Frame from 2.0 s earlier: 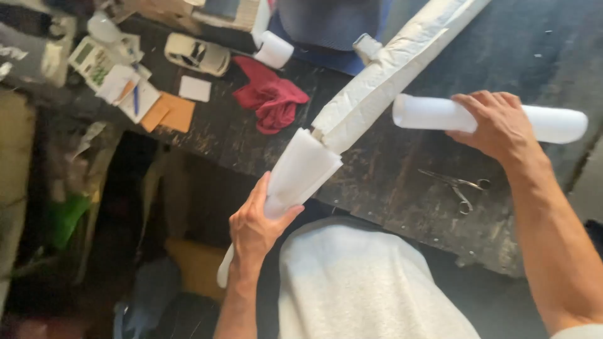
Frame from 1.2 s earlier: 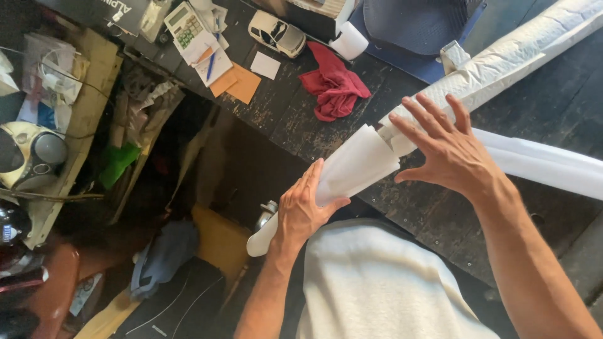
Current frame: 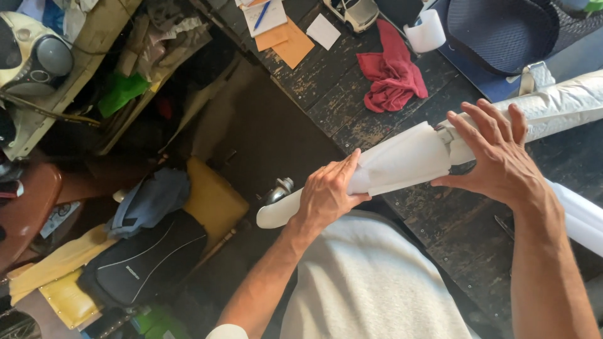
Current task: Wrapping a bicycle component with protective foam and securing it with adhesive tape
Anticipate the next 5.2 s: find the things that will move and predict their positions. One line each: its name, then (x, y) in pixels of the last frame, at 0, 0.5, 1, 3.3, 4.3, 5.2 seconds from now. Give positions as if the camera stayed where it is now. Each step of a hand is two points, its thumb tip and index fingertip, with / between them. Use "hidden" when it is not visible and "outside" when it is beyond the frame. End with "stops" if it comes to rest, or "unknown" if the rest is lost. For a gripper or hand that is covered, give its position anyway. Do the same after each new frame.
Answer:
long metal pipe wrapped in white foam: (452, 146) (452, 140) (454, 138) (417, 145) (485, 146) (488, 138)
roll of clear tan packing tape: hidden hidden hidden hidden (371, 118) (386, 105)
left hand: (367, 200)/(357, 149) (369, 201)/(358, 150) (352, 206)/(330, 160) (49, 7)/(29, 7) (392, 128)/(395, 124) (401, 113)/(403, 109)
right hand: (438, 186)/(447, 117) (410, 195)/(393, 139) (407, 186)/(395, 135) (433, 147)/(415, 100) (417, 195)/(404, 156) (408, 123)/(405, 109)

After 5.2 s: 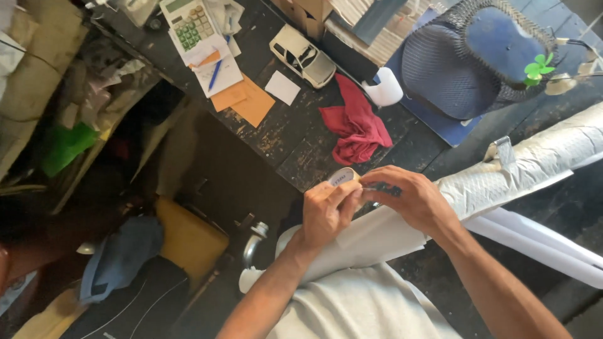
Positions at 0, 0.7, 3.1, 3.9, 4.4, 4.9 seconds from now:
long metal pipe wrapped in white foam: (448, 196) (448, 196) (448, 196) (411, 209) (411, 200) (413, 204)
roll of clear tan packing tape: (345, 181) (341, 198) (297, 204) (308, 230) stops
left hand: (360, 192)/(362, 188) (380, 224)/(350, 172) (341, 235)/(299, 202) (338, 265)/(318, 228) (344, 269)/(323, 232) (344, 266)/(326, 234)
right hand: (367, 197)/(363, 181) (392, 193)/(387, 191) unknown

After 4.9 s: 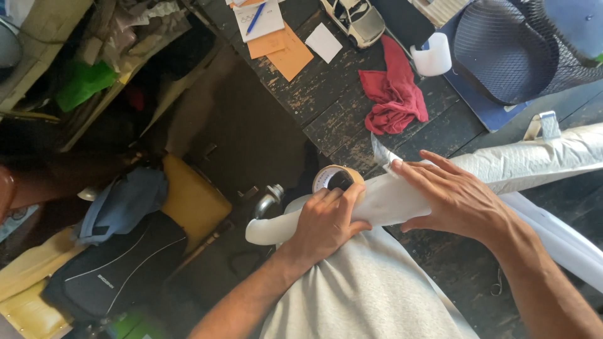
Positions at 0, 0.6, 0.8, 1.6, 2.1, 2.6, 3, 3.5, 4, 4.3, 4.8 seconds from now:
long metal pipe wrapped in white foam: (448, 179) (463, 183) (459, 183) (459, 183) (459, 183) (459, 183) (459, 183) (459, 183) (458, 185) (453, 185) (454, 187)
roll of clear tan packing tape: (338, 185) (347, 185) (350, 176) (358, 162) (350, 145) (357, 148) (351, 135) (351, 139) (330, 163) (336, 172) (338, 172)
left hand: (370, 228)/(362, 188) (373, 227)/(361, 182) (366, 200)/(355, 166) (372, 186)/(361, 158) (371, 163)/(351, 138) (374, 165)/(356, 140) (371, 151)/(348, 127) (374, 147)/(351, 128) (355, 179)/(333, 154) (354, 190)/(340, 167) (353, 195)/(340, 173)
right hand: (404, 228)/(397, 163) (412, 178)/(410, 151) (418, 168)/(415, 153) (403, 207)/(402, 210) (393, 178)/(386, 177) (387, 168)/(381, 162) (376, 185)/(386, 126) (385, 156)/(379, 163) (388, 165)/(381, 160) (375, 179)/(361, 176) (379, 192)/(364, 186)

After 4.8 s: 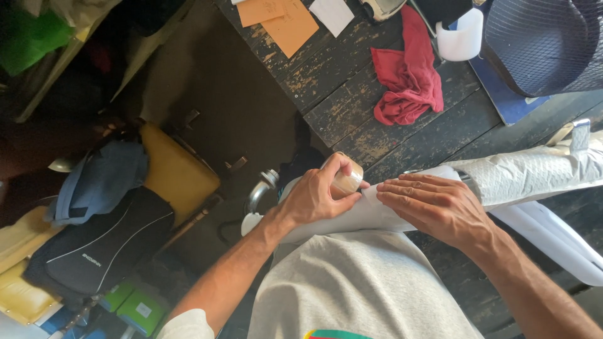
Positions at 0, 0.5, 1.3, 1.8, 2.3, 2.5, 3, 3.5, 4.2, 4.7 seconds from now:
long metal pipe wrapped in white foam: (462, 186) (462, 186) (461, 186) (464, 189) (461, 192) (460, 193) (458, 194) stops
left hand: (361, 201)/(348, 177) (364, 205)/(351, 180) (359, 201)/(344, 179) (363, 206)/(343, 180) (366, 218)/(343, 179) (379, 199)/(350, 174) (380, 201)/(356, 176) (378, 204)/(356, 177) stops
right hand: (392, 203)/(376, 196) (391, 211)/(375, 207) (396, 214)/(382, 200) (395, 224)/(383, 210) (399, 233)/(386, 217) (399, 231)/(385, 216) (405, 232)/(384, 217) (409, 234)/(383, 221) (425, 236)/(390, 224) (426, 255)/(409, 235)

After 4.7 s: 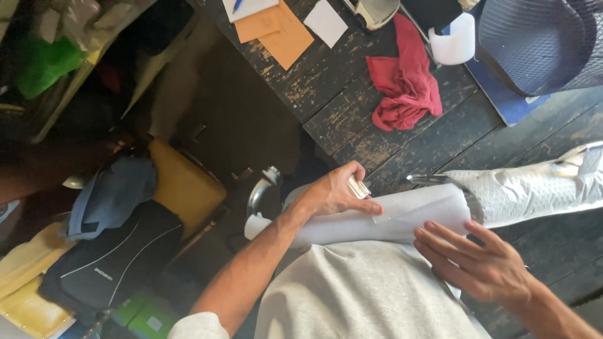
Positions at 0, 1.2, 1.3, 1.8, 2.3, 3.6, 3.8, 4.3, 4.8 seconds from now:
long metal pipe wrapped in white foam: (466, 202) (465, 200) (464, 201) (464, 202) (473, 198) (495, 201) stops
roll of clear tan packing tape: (356, 186) (360, 185) (360, 185) (360, 186) (362, 181) (424, 225) (446, 239) (417, 229) (396, 188)
left hand: (381, 212)/(356, 184) (384, 208)/(361, 181) (383, 209)/(361, 181) (383, 209)/(360, 182) (385, 198)/(361, 176) (427, 223)/(423, 220) (457, 247)/(455, 242) (442, 265)/(447, 243) (426, 224)/(411, 190)
right hand: (433, 261)/(415, 241) (396, 237)/(390, 205) (397, 235)/(391, 204) (404, 238)/(407, 199) (459, 243)/(433, 231) (473, 251)/(481, 231) (441, 267)/(454, 226) (437, 249)/(435, 244) (456, 266)/(446, 264)

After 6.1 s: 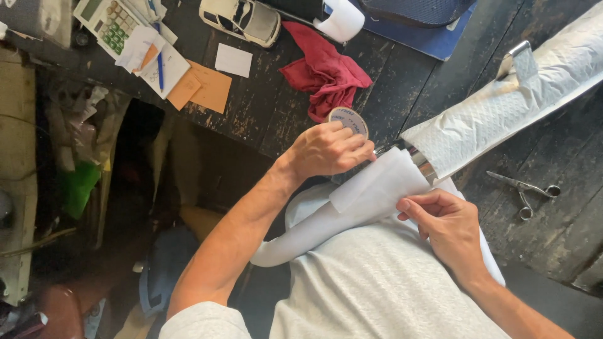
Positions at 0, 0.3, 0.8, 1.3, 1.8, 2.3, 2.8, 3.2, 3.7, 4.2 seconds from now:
loose rolled white foam sheet: (476, 240) (476, 240) (476, 240) (455, 221) (511, 208) (588, 114) stops
roll of clear tan packing tape: (347, 127) (345, 131) (343, 131) (343, 134) (350, 135) (354, 137) (363, 141) (357, 147) (352, 151) (348, 154)
left hand: (377, 150)/(367, 146) (372, 157)/(378, 151) (371, 158)/(384, 150) (374, 154)/(374, 147) (375, 155)/(379, 147) (377, 161)/(382, 150) (376, 153)/(384, 148) (374, 152)/(377, 154) (376, 155)/(380, 155) (382, 195)/(366, 160)
right hand: (399, 200)/(403, 199) (397, 201)/(415, 199) (374, 219)/(363, 184) (426, 216)/(426, 219) (407, 200)/(422, 183) (409, 195)/(415, 189) (393, 195)/(400, 187) (398, 201)/(405, 192) (384, 205)/(393, 194) (376, 203)/(386, 192)

